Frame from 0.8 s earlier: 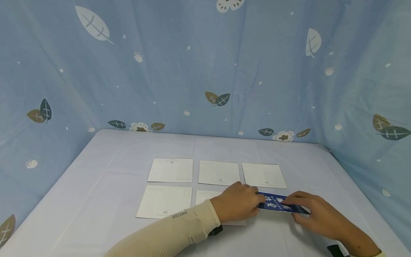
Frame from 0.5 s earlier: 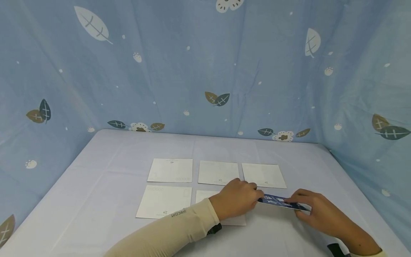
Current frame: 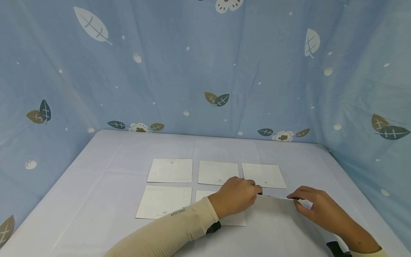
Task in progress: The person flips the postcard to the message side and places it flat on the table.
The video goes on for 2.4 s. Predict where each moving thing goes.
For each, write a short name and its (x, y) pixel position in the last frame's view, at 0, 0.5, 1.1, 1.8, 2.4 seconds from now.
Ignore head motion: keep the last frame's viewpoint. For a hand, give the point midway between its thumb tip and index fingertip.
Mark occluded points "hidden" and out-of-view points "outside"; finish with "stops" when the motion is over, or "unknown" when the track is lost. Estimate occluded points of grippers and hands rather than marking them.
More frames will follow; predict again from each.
postcard with blue front and white back: (278, 198) (278, 197) (277, 197) (274, 200) (271, 203)
left hand: (257, 196) (259, 193) (261, 190) (257, 194) (255, 205)
right hand: (291, 205) (291, 200) (290, 193) (284, 194) (282, 207)

